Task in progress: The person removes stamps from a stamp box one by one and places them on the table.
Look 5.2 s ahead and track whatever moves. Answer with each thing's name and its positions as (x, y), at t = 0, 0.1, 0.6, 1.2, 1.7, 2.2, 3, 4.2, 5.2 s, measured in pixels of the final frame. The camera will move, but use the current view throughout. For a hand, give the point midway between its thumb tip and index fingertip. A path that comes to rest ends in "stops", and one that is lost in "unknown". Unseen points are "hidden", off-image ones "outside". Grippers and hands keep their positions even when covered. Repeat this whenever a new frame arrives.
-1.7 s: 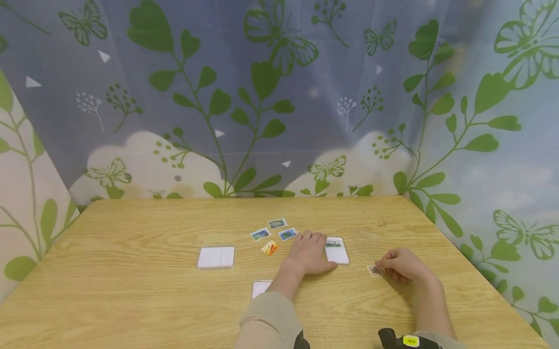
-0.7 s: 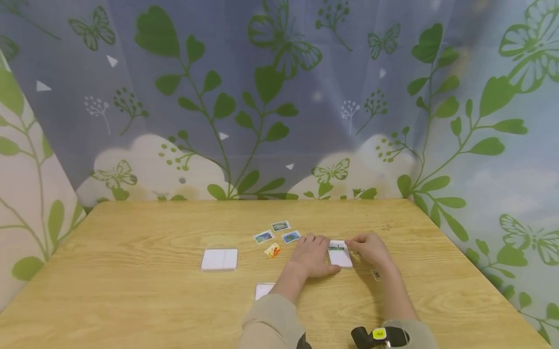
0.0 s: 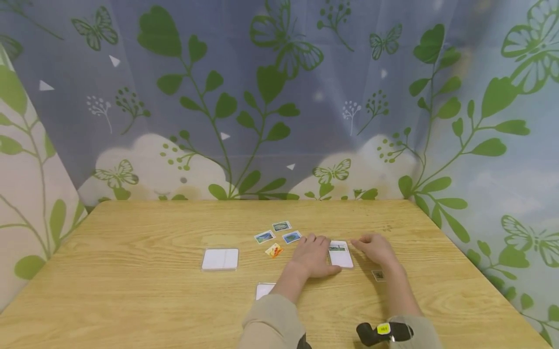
long green and white stamp: (337, 247) (337, 247) (337, 247) (337, 247) (338, 246) (338, 247) (339, 246) (346, 245) (368, 253)
right hand: (351, 240) (353, 240) (358, 239) (345, 241) (341, 245) (342, 247) (344, 246) (352, 244) (372, 256)

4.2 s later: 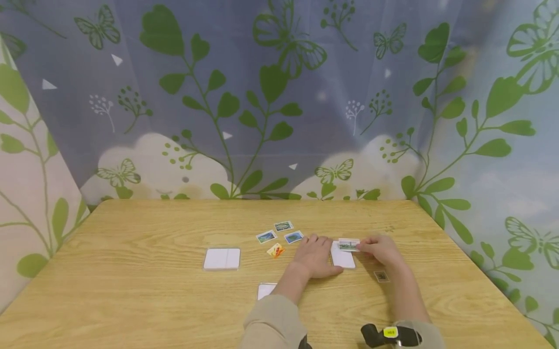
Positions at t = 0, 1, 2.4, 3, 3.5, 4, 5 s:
long green and white stamp: (348, 245) (370, 254) stops
right hand: (354, 245) (374, 257) (377, 239) (378, 227) (380, 228) (373, 230) (371, 230)

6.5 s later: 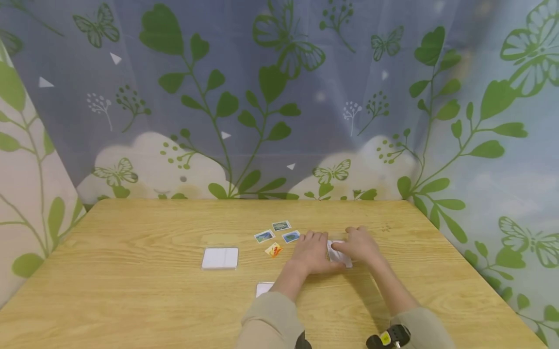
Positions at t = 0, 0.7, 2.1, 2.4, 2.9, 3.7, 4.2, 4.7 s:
right hand: (337, 235) (332, 236) (339, 248) stops

